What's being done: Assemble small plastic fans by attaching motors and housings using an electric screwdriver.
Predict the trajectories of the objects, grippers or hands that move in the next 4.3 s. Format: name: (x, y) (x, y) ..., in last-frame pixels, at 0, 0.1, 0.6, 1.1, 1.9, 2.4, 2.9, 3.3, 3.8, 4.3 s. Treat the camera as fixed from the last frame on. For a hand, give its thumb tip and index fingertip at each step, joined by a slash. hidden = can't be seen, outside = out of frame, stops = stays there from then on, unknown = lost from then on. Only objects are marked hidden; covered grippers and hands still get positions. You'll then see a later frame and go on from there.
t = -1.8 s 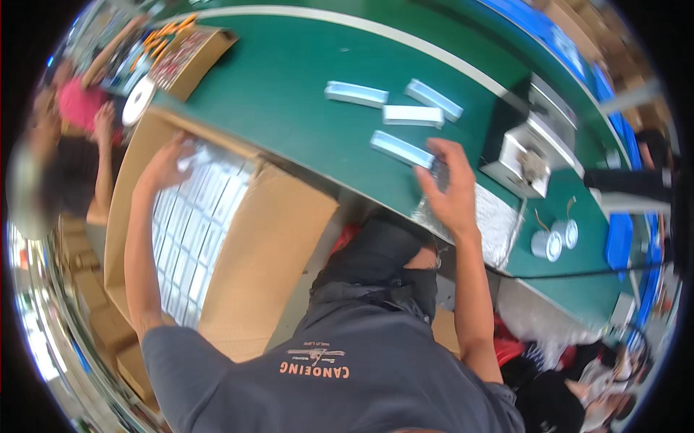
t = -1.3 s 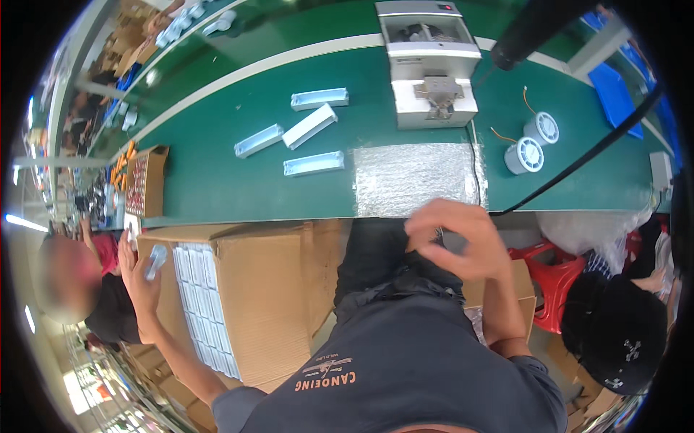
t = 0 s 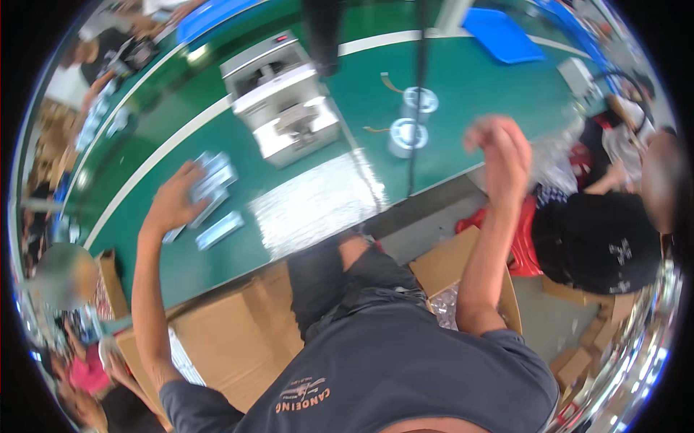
light blue fan handle housing: (215, 168) (191, 165) stops
light blue fan handle housing: (203, 163) (202, 161) (159, 166) (209, 154) (268, 190) (265, 211) (265, 219) (266, 197) (333, 185) (320, 197)
round light blue fan motor head: (419, 103) (419, 103) (521, 151) (351, 205) (361, 196) (333, 204) (332, 209) (328, 197) (319, 212) (306, 214)
left hand: (206, 201)/(202, 173) (199, 201)/(201, 170) (157, 172)/(168, 147) (192, 148)/(214, 124) (289, 202)/(270, 174) (285, 215)/(272, 190) (288, 221)/(275, 197) (300, 197)/(272, 153) (350, 213)/(327, 172) (332, 214)/(309, 178)
right hand: (492, 145)/(478, 126) (454, 114)/(458, 90) (528, 182)/(521, 108) (368, 221)/(347, 164) (416, 165)/(348, 181) (347, 216)/(333, 173) (353, 216)/(325, 186) (346, 202)/(324, 178) (346, 209)/(337, 154) (367, 246)/(342, 170)

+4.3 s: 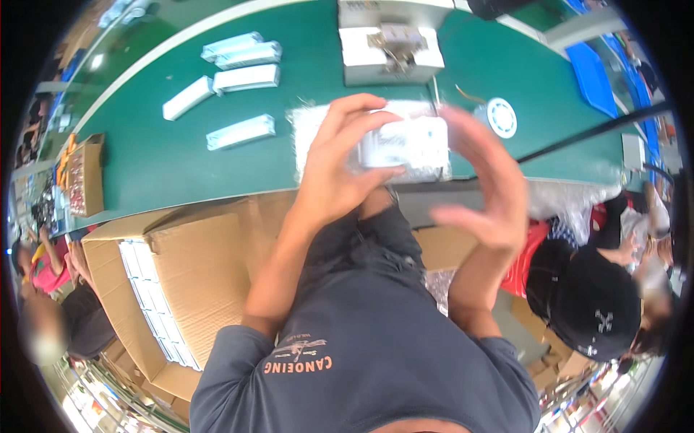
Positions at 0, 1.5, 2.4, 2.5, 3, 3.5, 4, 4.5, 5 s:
light blue fan handle housing: (241, 132) (293, 131) (323, 137) (327, 138) (333, 142) (349, 91) (421, 141) (423, 130) (418, 145)
light blue fan handle housing: (407, 142) (334, 35) stops
round light blue fan motor head: (374, 154) (304, 67) stops
round light blue fan motor head: (497, 118) (388, 171) (391, 148) (396, 148) (405, 153) (378, 133) (398, 159) (393, 147) (385, 157)
left hand: (388, 162)/(383, 110) (289, 145)/(300, 111) (301, 151)/(317, 115) (304, 149)/(326, 115) (320, 154)/(338, 117) (361, 125)/(345, 77) (410, 165)/(403, 122) (407, 153)/(400, 109) (410, 166)/(401, 119)
right hand: (440, 220)/(447, 123) (392, 177)/(374, 129) (374, 176)/(384, 118) (378, 174)/(389, 118) (388, 174)/(401, 121) (355, 149)/(388, 109) (386, 175)/(422, 134) (390, 162)/(416, 126) (408, 162)/(413, 117)

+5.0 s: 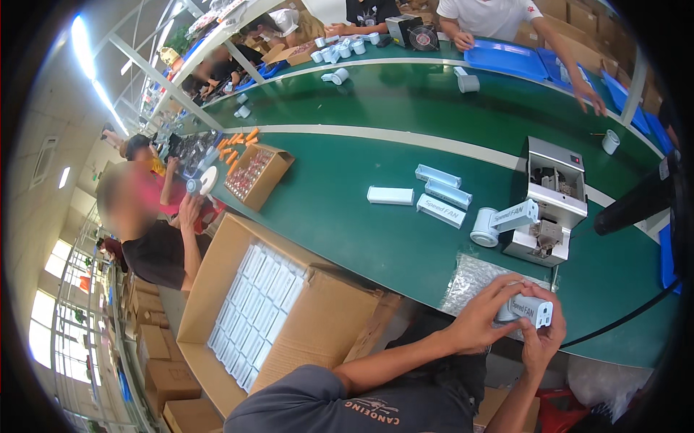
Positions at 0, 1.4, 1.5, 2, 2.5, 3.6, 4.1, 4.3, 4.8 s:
light blue fan handle housing: (440, 211) (440, 211) (440, 211) (440, 211) (440, 211) (440, 211) (440, 211) (440, 211) (446, 196)
light blue fan handle housing: (529, 310) (531, 311) (533, 315) (530, 283) (475, 241) (475, 211) (482, 203) stops
round light blue fan motor head: (506, 311) (504, 314) (508, 318) (509, 299) (471, 265) (457, 232) (454, 216) stops
left hand: (516, 324)/(526, 288) (512, 330)/(523, 293) (514, 331)/(524, 295) (508, 316)/(515, 278) (478, 282)/(477, 244) (468, 247)/(462, 209) (454, 228)/(464, 195) (427, 208)/(445, 182) (436, 200)/(445, 186)
right hand: (519, 319)/(534, 289) (519, 318)/(537, 292) (525, 322)/(542, 293) (527, 296)/(541, 266) (541, 296)/(538, 277) (530, 308)/(528, 302) (526, 302)/(524, 295) stops

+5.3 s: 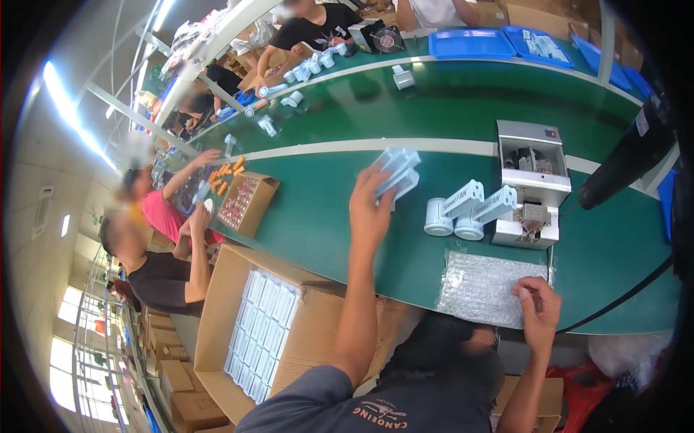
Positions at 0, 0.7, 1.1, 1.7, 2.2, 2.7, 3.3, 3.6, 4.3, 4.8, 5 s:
light blue fan handle housing: (401, 184) (406, 241) stops
light blue fan handle housing: (398, 172) (403, 236) (394, 233) stops
light blue fan handle housing: (463, 199) (463, 199) (463, 199) (463, 199) (463, 199) (463, 199) (413, 178) (486, 261) (512, 252) stops
light blue fan handle housing: (388, 162) (394, 243) (412, 269) (450, 260) (486, 284) (393, 199) (409, 220) stops
round light blue fan motor head: (438, 218) (438, 218) (438, 218) (438, 218) (438, 218) (438, 218) (427, 203) (487, 281) (497, 277) stops
black electric screwdriver: (626, 155) (626, 155) (626, 155) (626, 155) (622, 140) (659, 234) (596, 187) (566, 187) (585, 248) (568, 251) (563, 253)
left hand: (393, 188)/(392, 174) (379, 256)/(386, 237) (408, 276)/(417, 246) (463, 283)/(459, 245) (473, 287)/(483, 263) (386, 203)/(376, 185) (435, 216)/(418, 178) (489, 298)/(488, 258) (506, 289)/(499, 254) stops
right hand: (523, 291)/(522, 284) (516, 300)/(517, 292) (638, 370)/(639, 333) (643, 359)/(643, 320) (599, 169)/(619, 141) (662, 262)/(659, 181) unknown

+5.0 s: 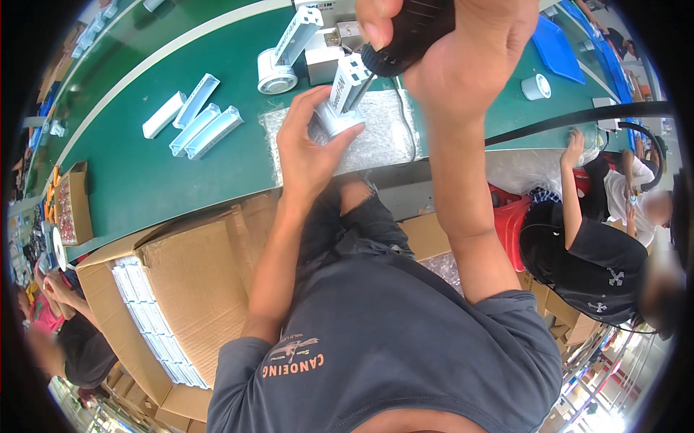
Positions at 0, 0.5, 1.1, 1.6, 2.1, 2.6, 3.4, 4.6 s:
light blue fan handle housing: (349, 83) (326, 76) (334, 75) (342, 73) (345, 75) (346, 76) (330, 70) (336, 67)
round light blue fan motor head: (340, 119) (339, 101) (341, 103) (342, 104) (344, 104) (343, 104) stops
black electric screwdriver: (412, 32) (489, 7) outside (408, 28) (390, 30) (365, 24) outside (394, 17)
left hand: (358, 127)/(332, 91) (352, 123)/(332, 88) (351, 123)/(331, 84) (354, 120)/(332, 80) (356, 119)/(335, 80) (358, 120)/(336, 81) (347, 115)/(322, 81) (353, 113)/(324, 76)

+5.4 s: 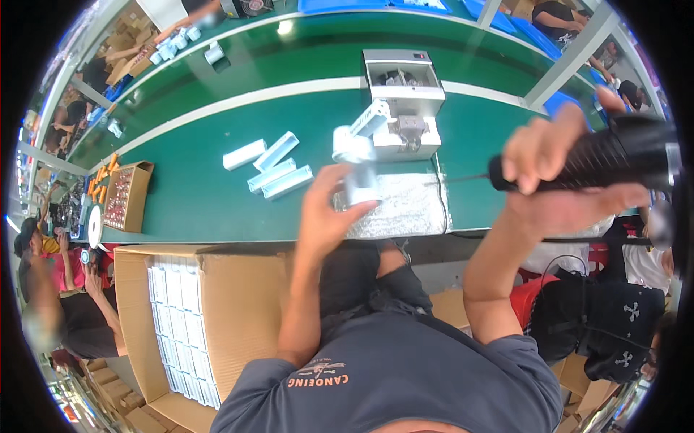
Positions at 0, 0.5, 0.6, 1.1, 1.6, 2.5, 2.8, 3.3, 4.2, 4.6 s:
light blue fan handle housing: (357, 160) (287, 72) stops
light blue fan handle housing: (370, 119) (370, 119) (370, 119) (342, 123) (385, 158) (390, 159) (393, 159) (387, 157) (399, 156) (398, 159)
round light blue fan motor head: (345, 141) (345, 141) (345, 141) (348, 154) (381, 186) (382, 187) (383, 186) (391, 179) stops
round light blue fan motor head: (361, 189) (316, 61) stops
black electric screwdriver: (591, 160) (551, 126) (550, 122) (448, 81) (447, 107) (428, 135) (430, 133) (438, 95) (441, 135) (429, 139)
left hand: (371, 198)/(354, 165) (311, 73)/(307, 76) (338, 112)/(334, 88) (353, 165)/(338, 132) (386, 198)/(368, 164) (389, 198)/(376, 161) (389, 197)/(376, 160) (393, 197)/(382, 161) stops
right hand: (646, 214)/(597, 74) (570, 143)/(525, 82) (572, 132)/(530, 79) (493, 2)/(461, 3) (514, 22)/(467, 6) (498, 62)/(440, 20) (514, 55)/(446, 20) (494, 2)/outside (537, 63)/(475, 2) (484, 65)/(451, 25)

